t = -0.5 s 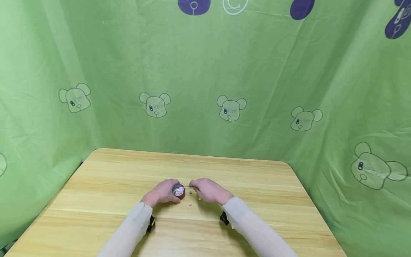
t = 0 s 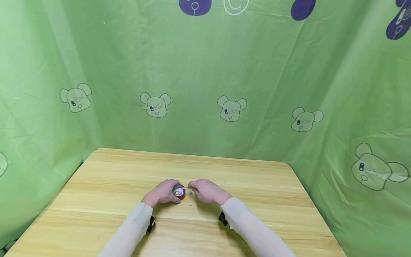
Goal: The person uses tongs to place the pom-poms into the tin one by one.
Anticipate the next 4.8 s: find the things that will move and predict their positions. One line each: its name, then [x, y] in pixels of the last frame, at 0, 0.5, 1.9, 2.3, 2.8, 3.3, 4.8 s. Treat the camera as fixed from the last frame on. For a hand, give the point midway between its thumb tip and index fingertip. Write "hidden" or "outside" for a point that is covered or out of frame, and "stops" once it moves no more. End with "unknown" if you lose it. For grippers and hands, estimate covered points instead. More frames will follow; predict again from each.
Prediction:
small metal tongs: [188, 188] [187, 189] [196, 189] [208, 188] [211, 191] [211, 191] [209, 187]
right hand: [200, 188] [200, 189] [208, 189] [218, 189] [221, 192] [221, 193] [219, 187]

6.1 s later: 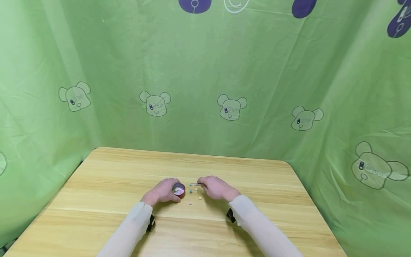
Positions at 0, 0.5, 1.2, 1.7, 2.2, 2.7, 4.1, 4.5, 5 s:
small metal tongs: [198, 184] [196, 185] [194, 186] [191, 186] [188, 186] [190, 185] [204, 187] stops
small teal pom-pom: [190, 185] [189, 186] [186, 187] [183, 187] [180, 189] [179, 191] hidden hidden hidden
right hand: [209, 184] [207, 185] [205, 186] [203, 186] [200, 187] [203, 186] [214, 188] stops

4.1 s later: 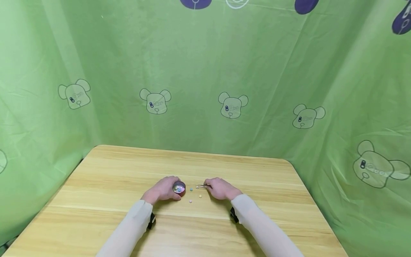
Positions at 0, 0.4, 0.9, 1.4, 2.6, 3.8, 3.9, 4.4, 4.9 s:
small metal tongs: [204, 186] [204, 186] [205, 185] [204, 183] [198, 186] [195, 187] [195, 187] [195, 186] [192, 184]
small pale orange pom-pom: [197, 187] [197, 187] [197, 186] [197, 184] [191, 187] [187, 189] [187, 189] [187, 188] [184, 186]
right hand: [215, 187] [215, 187] [215, 186] [215, 184] [208, 187] [206, 188] [206, 188] [207, 187] [204, 184]

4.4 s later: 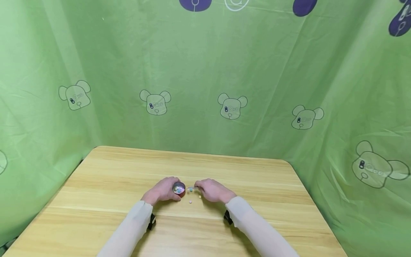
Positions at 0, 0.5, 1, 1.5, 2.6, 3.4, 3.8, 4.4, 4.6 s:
small metal tongs: [195, 187] [192, 185] [189, 184] [202, 188] [208, 194] stops
right hand: [206, 188] [204, 185] [201, 185] [213, 189] [219, 195] stops

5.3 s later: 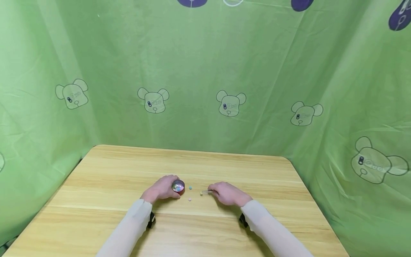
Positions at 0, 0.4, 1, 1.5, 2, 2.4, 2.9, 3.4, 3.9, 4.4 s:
small metal tongs: [209, 191] [204, 187] [198, 185] [194, 182] [191, 181] [189, 182] stops
small yellow pom-pom: [201, 193] [196, 188] [190, 186] [187, 183] [183, 183] [181, 183] [180, 185] [180, 185] [179, 186] hidden
right hand: [220, 191] [215, 187] [210, 184] [205, 182] [202, 181] [200, 181] stops

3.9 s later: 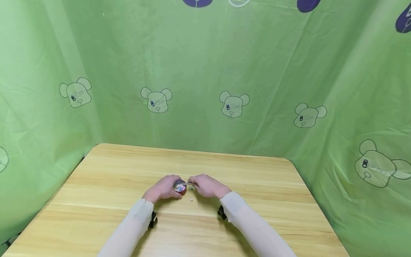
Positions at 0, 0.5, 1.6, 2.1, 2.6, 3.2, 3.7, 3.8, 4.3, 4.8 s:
small metal tongs: [189, 183] [188, 183] [200, 185] stops
right hand: [200, 183] [200, 183] [212, 186] stops

